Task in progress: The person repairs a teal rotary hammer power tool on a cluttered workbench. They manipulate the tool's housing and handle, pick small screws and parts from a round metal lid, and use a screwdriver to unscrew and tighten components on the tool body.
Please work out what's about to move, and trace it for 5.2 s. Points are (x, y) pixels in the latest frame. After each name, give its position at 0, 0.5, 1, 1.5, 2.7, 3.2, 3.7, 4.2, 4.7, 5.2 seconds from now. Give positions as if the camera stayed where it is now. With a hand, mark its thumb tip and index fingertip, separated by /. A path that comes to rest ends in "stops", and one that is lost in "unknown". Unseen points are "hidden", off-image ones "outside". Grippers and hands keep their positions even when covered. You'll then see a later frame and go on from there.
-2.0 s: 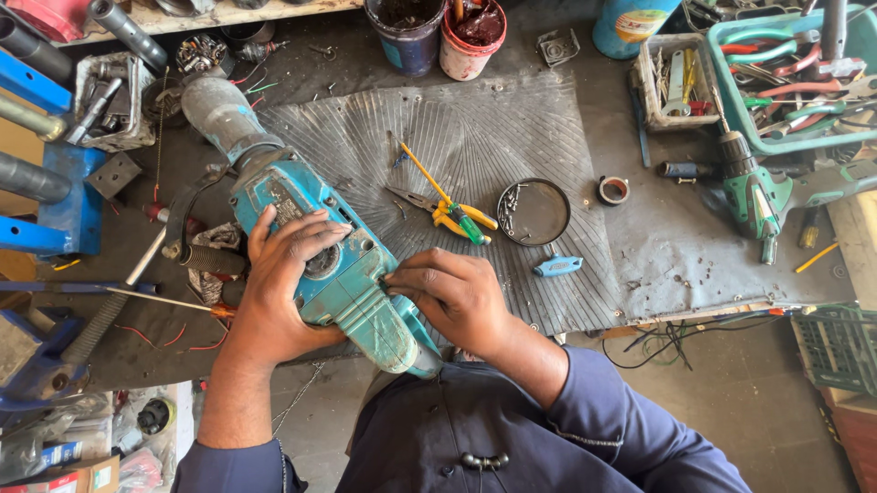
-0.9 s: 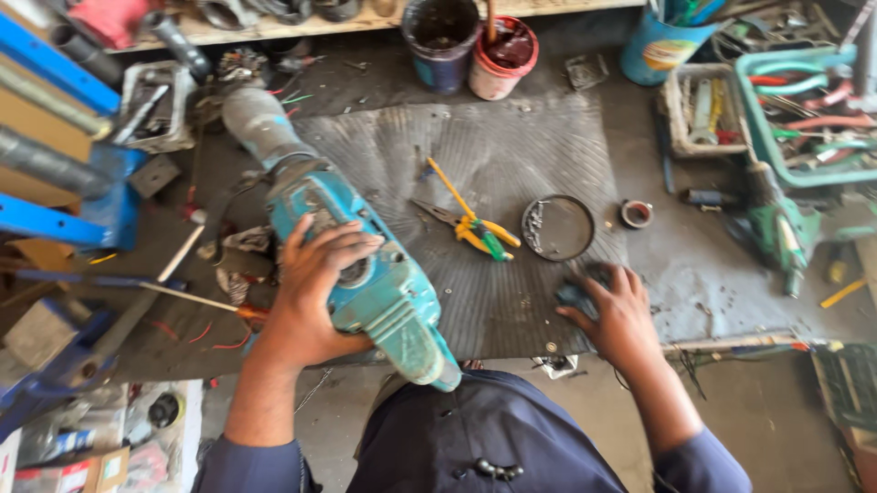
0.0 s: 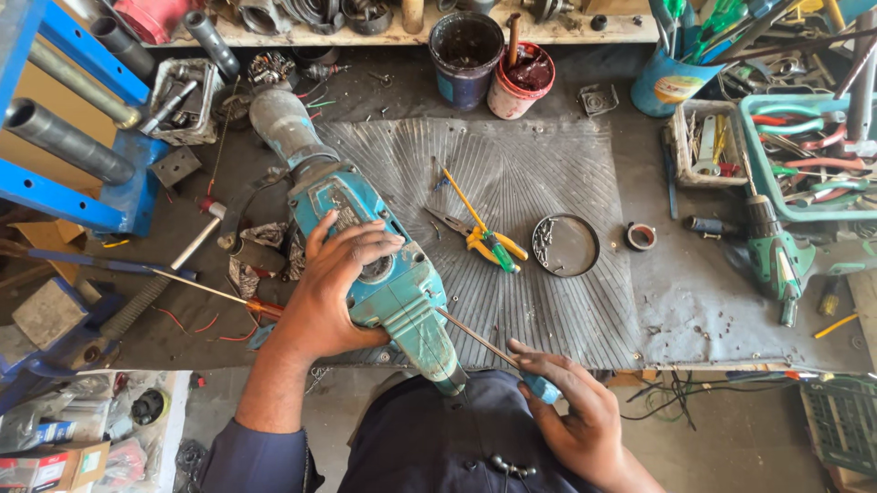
teal rotary hammer: (354, 237) (352, 235) (350, 237) (357, 242) (346, 227) stops
blue T-handle hex key: (518, 367) (512, 362) (583, 331) (645, 290) stops
blue T-handle hex key: hidden hidden hidden hidden (329, 407) (539, 411) (501, 373) (515, 363) (502, 373) (500, 366)
left hand: (395, 329)/(398, 249) (396, 328)/(397, 248) (393, 330)/(394, 250) (409, 325)/(393, 240) (326, 461)/(332, 427) (401, 365)/(389, 316) (443, 358)/(452, 281) (432, 327)/(450, 311) (435, 321)/(442, 313) (452, 322)/(450, 301)
right hand: (525, 387)/(528, 360) (517, 381)/(520, 356) (584, 340)/(580, 307) (629, 304)/(647, 283) outside/(442, 417) (545, 433)/(552, 396) (498, 418)/(517, 379) (525, 379)/(551, 364) (505, 388)/(529, 387) (500, 377)/(521, 367)

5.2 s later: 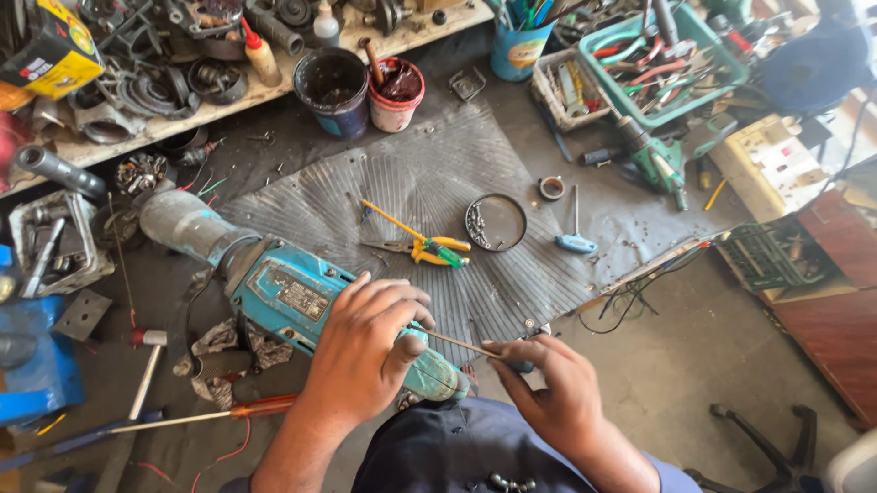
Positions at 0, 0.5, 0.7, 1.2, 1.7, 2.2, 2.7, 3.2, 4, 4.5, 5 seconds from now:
teal rotary hammer: (293, 294) (339, 273) (331, 272) (314, 270) (306, 266) (297, 290) (298, 288) (297, 288) stops
blue T-handle hex key: (491, 353) (496, 353) (554, 328) (493, 339) (489, 337) (499, 343) (498, 333) (500, 338) (501, 348) (491, 363) (484, 365)
left hand: (438, 341)/(424, 320) (459, 328)/(457, 308) (460, 319)/(455, 304) (465, 329)/(455, 316) (451, 331)/(447, 322) (458, 342)/(446, 332) (444, 338)/(445, 327) (437, 333)/(443, 328) (440, 339)/(441, 328) (439, 336)/(437, 328) (435, 333)/(436, 327)
right hand: (495, 362)/(508, 345) (509, 342)/(502, 312) (507, 359)/(507, 346) (500, 352)/(507, 330) (501, 333)/(508, 357) (529, 338)/(534, 344) (522, 376)/(538, 345) (515, 367)/(529, 343) (526, 380)/(545, 369) (512, 377)/(521, 378) (506, 356)/(514, 388)

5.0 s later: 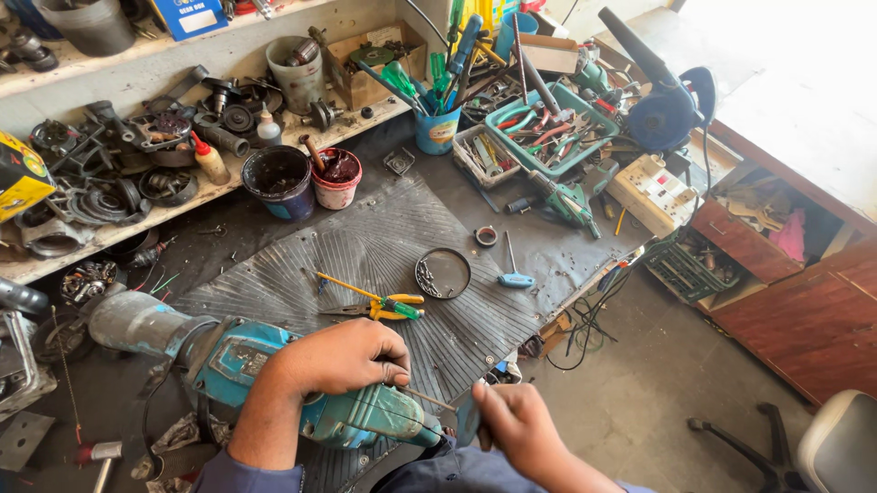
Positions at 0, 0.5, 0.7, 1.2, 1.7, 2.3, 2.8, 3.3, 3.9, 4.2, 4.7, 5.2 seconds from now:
teal rotary hammer: (254, 366) (256, 367) (257, 367) (259, 367) (259, 366) (271, 361) (269, 360) (266, 366) (259, 366) (260, 366) (271, 364) (276, 359)
blue T-handle hex key: (455, 409) (453, 405) (455, 403) (459, 413) (474, 406) (492, 390) (488, 387) (483, 388) (470, 394) (477, 393) (489, 393) (491, 385)
left hand: (401, 383)/(402, 379) (404, 376)/(404, 374) (411, 421)/(402, 378) (406, 452)/(405, 381) (418, 443)/(413, 378) (433, 423)/(423, 362) (430, 423)/(422, 363) (424, 432)/(415, 368) (421, 433)/(414, 366) (421, 434)/(412, 368) (429, 426)/(419, 362) (433, 425)/(423, 365)
right hand: (473, 395)/(487, 427) (463, 397)/(479, 422) (477, 389)/(476, 431) (480, 459)/(490, 396) (495, 434)/(509, 379) (510, 415)/(514, 378) (495, 425)/(517, 361) (512, 395)/(507, 396) (498, 397)/(485, 411) (493, 405)/(506, 384) (501, 417)/(516, 381) (511, 384)/(513, 388)

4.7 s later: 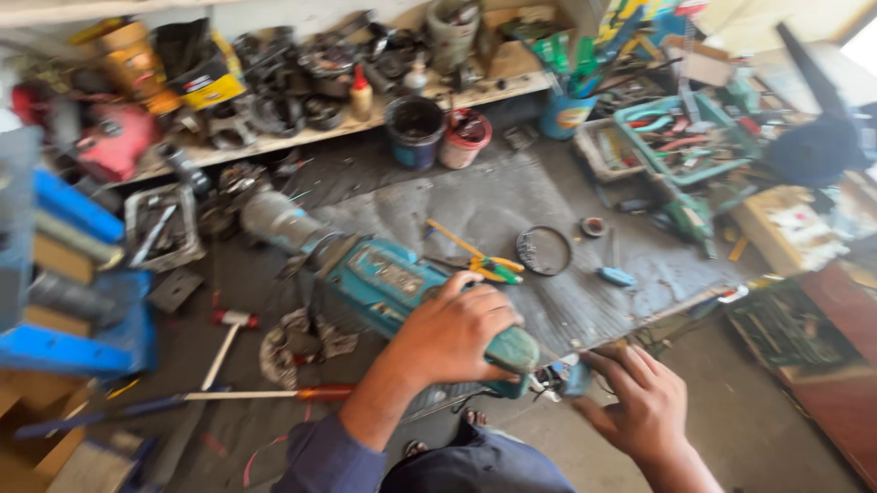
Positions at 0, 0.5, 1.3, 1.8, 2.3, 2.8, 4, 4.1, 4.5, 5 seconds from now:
blue T-handle hex key: (569, 373) (574, 366) (560, 364) (553, 356) (555, 361) (551, 368) (540, 369) (540, 370) (549, 367) (538, 372)
left hand: (513, 380)/(516, 319) (516, 381)/(518, 324) (507, 398)/(511, 253) (503, 400)/(496, 257) (500, 398)/(515, 321) (501, 392)/(502, 322) (462, 380)/(464, 319) stops
right hand: (576, 398)/(600, 368) (601, 366)/(593, 375) (567, 388)/(571, 367) (556, 377)/(564, 353) (558, 371)/(555, 345) (573, 363)/(551, 407) (552, 369)/(546, 383) (538, 397)/(548, 376) (553, 397)/(556, 361) (540, 396)/(551, 365)

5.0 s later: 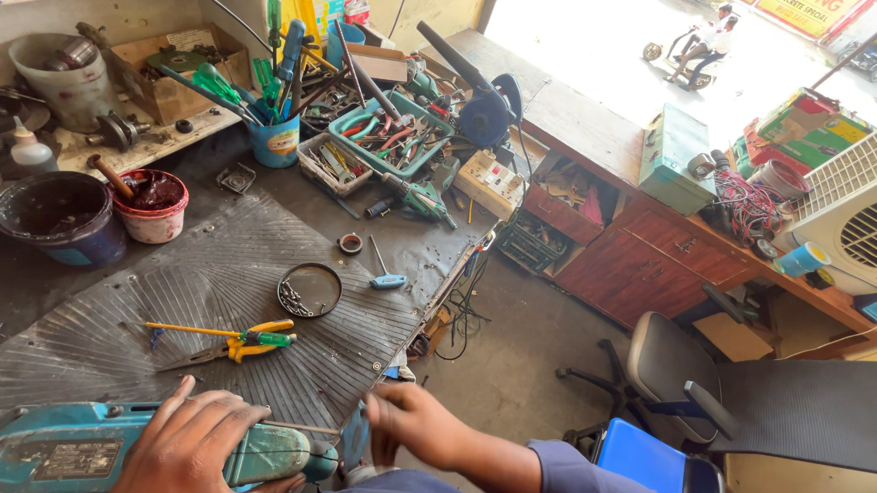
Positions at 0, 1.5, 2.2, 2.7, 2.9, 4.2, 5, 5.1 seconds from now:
teal rotary hammer: (82, 446) (64, 465) (84, 476) (77, 482) (108, 466) (97, 488) outside outside
blue T-handle hex key: (341, 433) (345, 406) (369, 318) (366, 310) stops
left hand: (287, 477)/(254, 411) (249, 484)/(222, 387) outside (302, 437)/(274, 453) (306, 428)/(254, 442) outside outside outside
right hand: (358, 450)/(363, 404) (357, 393)/(359, 412) (367, 349)/(368, 304) (373, 372)/(356, 337) (363, 416)/(321, 378) (339, 435)/(337, 402) (330, 435)/(331, 439) (335, 410)/(334, 406)

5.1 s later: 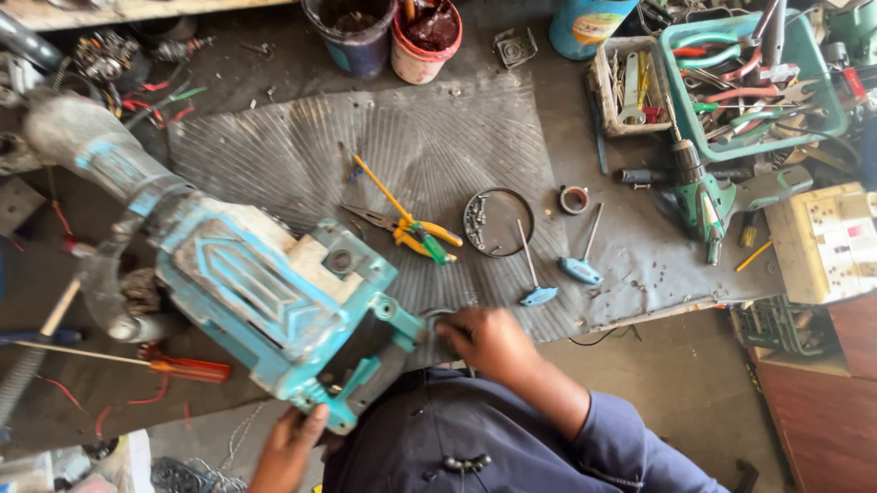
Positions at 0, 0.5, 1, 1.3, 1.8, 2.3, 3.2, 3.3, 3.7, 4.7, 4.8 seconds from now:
left hand: (322, 405)/(323, 390) (447, 303)/(438, 295) (459, 218)/(455, 216) (470, 207)/(465, 206) (452, 220)/(457, 222) (472, 224)/(481, 232) (328, 377)/(329, 369) (343, 378)/(345, 368) (441, 282)/(440, 273) (459, 207)/(453, 207) (460, 210)/(455, 211)
right hand: (444, 331)/(446, 326) (507, 248)/(494, 245) (501, 255)/(495, 251) (504, 260)/(499, 251) (501, 264)/(499, 255) (503, 256)/(498, 244) (470, 241)/(476, 228) (475, 237)/(479, 224) (495, 227)/(497, 215) (505, 223)/(501, 214) (503, 222)/(502, 213)

